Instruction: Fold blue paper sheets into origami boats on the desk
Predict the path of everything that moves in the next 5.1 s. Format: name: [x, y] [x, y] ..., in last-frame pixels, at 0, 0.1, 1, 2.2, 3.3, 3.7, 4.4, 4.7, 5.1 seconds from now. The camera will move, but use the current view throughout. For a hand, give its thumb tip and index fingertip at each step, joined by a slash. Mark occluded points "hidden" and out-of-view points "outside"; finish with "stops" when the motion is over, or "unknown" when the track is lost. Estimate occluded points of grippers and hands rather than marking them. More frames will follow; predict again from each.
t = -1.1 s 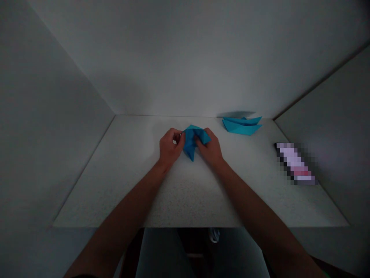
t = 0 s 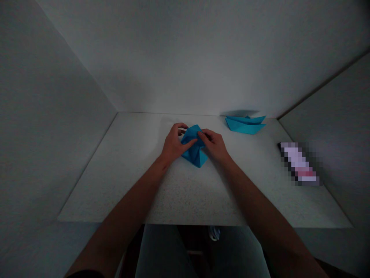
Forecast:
blue origami boat paper: [194, 147] [195, 148] [192, 147] [193, 137] [117, 164] [115, 167] [106, 167] [105, 168] [113, 168]
blue origami boat paper: [246, 120] [246, 120] [246, 120] [246, 120] [250, 121] [225, 120] [217, 128] [216, 128] [210, 127]
blue origami boat paper: [245, 128] [245, 128] [245, 128] [245, 128] [246, 128] [219, 131] [191, 125] stops
left hand: [194, 140]/[187, 127] [195, 141]/[187, 127] [188, 134]/[186, 134] [157, 118]/[157, 122] [144, 158]/[133, 147] [153, 141]/[148, 131] [144, 137]/[144, 129] [140, 130]/[138, 132] [193, 132]/[189, 125]
right hand: [197, 133]/[194, 136] [197, 134]/[194, 137] [197, 135]/[196, 134] [217, 125]/[215, 120] [235, 128]/[238, 120] [223, 127]/[220, 127] [219, 127]/[218, 133] [218, 127]/[217, 132] [211, 134]/[210, 132]

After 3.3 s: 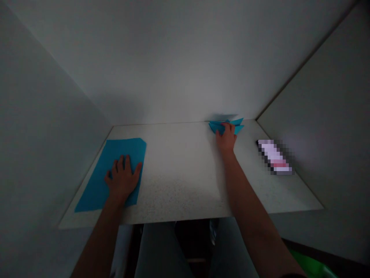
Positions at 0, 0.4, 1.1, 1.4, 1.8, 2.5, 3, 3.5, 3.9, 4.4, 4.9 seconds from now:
blue origami boat paper: [113, 171] [111, 173] [102, 175] [102, 176] [109, 175] stops
blue origami boat paper: [228, 124] [205, 125] [198, 133] [198, 133] [191, 132] [191, 147] [189, 148] [185, 146] [185, 145] [186, 140] [189, 143]
blue origami boat paper: [225, 130] [202, 134] [177, 132] stops
left hand: [138, 165]/[128, 156] [145, 149]/[141, 140] [137, 146]/[137, 139] [133, 140]/[131, 142] [178, 137]/[175, 132] [186, 142]/[184, 135] [189, 143]/[183, 137] [188, 141]/[188, 140] [183, 136]/[189, 143] [190, 145]/[180, 130] [181, 140]/[185, 136]
right hand: [218, 131]/[220, 124] [206, 131]/[205, 131] [201, 132]/[202, 137] [200, 132]/[201, 136] [195, 138]/[194, 136] [187, 138]/[190, 138] [195, 138]/[197, 141] [193, 136]/[197, 141] [196, 136]/[201, 142] [194, 133]/[202, 141] [203, 127]/[208, 136]

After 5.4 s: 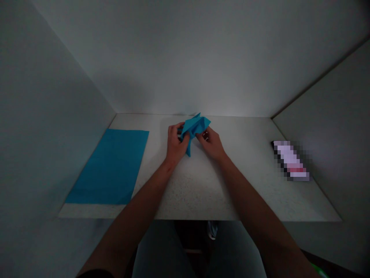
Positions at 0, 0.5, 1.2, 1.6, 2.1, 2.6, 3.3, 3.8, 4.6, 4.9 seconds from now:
blue origami boat paper: [194, 130] [193, 141] [200, 131] [201, 136] [200, 135] [199, 134] [195, 138] [198, 145] [195, 148] [195, 147]
left hand: [187, 133]/[185, 123] [184, 130]/[184, 123] [199, 142]/[194, 123] [204, 150]/[200, 123] [202, 148]/[197, 126] [198, 144]/[195, 125] [184, 128]/[184, 121] [190, 132]/[189, 128] [193, 138]/[190, 131] [189, 132]/[187, 132]
right hand: [194, 135]/[199, 135] [197, 140]/[197, 140] [197, 133]/[198, 138] [198, 133]/[197, 134] [196, 136]/[196, 135] [194, 140]/[194, 136] [202, 137]/[201, 140] [201, 130]/[199, 132] [197, 136]/[196, 135] [195, 140]/[197, 138]

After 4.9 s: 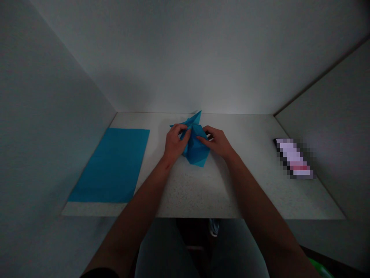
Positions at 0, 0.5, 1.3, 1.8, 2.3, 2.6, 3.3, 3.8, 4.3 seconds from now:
blue origami boat paper: [197, 145] [195, 138] [195, 133] [192, 133] [201, 145] [202, 140] [190, 130] [123, 153] [122, 162]
left hand: [189, 130]/[188, 130] [171, 119]/[172, 126] [181, 128]/[179, 130] [176, 121]/[174, 126] [191, 129]/[189, 131] [185, 126]/[184, 129] [151, 120]/[151, 123] [106, 177]/[64, 173] [123, 179]/[118, 167]
right hand: [197, 138]/[198, 136] [209, 135]/[206, 130] [208, 128]/[208, 126] [206, 130]/[206, 130] [207, 136]/[204, 131] [211, 127]/[205, 129] [233, 115]/[232, 118] [219, 121]/[220, 123] [195, 135]/[195, 123]

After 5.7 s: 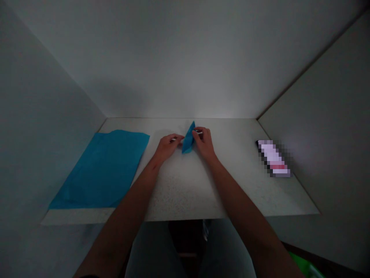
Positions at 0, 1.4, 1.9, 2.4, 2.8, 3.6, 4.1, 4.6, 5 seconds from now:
blue origami boat paper: [188, 138] [187, 145] [188, 147] [186, 145] [184, 140] [187, 137] [187, 136] [189, 136] [186, 137]
left hand: [181, 137]/[183, 137] [184, 138]/[183, 132] [185, 138]/[185, 132] [181, 135]/[183, 133] [177, 134]/[179, 131] [182, 136]/[179, 126] [182, 137]/[182, 127] [181, 138]/[185, 130] [174, 132]/[173, 123]
right hand: [192, 132]/[193, 130] [186, 139]/[185, 138] [189, 133]/[192, 138] [196, 134]/[196, 137] [187, 137]/[193, 131] [194, 134]/[195, 132] [193, 131]/[196, 133] [187, 140]/[188, 141] [193, 140]/[195, 140]

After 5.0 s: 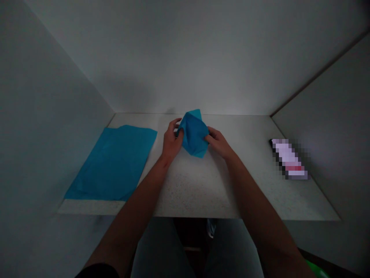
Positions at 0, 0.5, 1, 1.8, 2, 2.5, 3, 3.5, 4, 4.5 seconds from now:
blue origami boat paper: [194, 134] [194, 142] [194, 147] [193, 140] [193, 138] [195, 128] [202, 119] [204, 123] [161, 133] hidden
left hand: [183, 128]/[181, 119] [186, 129]/[184, 124] [193, 134]/[189, 129] [170, 119]/[171, 127] [165, 119]/[167, 126] [162, 118]/[163, 124] [175, 125]/[175, 128] [165, 120]/[165, 123] [134, 133]/[129, 132] unknown
right hand: [202, 137]/[204, 137] [201, 130]/[200, 136] [197, 136]/[199, 134] [204, 134]/[202, 133] [204, 130]/[202, 127] [216, 123]/[213, 119] [223, 119]/[218, 115] [239, 117]/[239, 120] [232, 121]/[232, 125] [229, 123]/[229, 126]

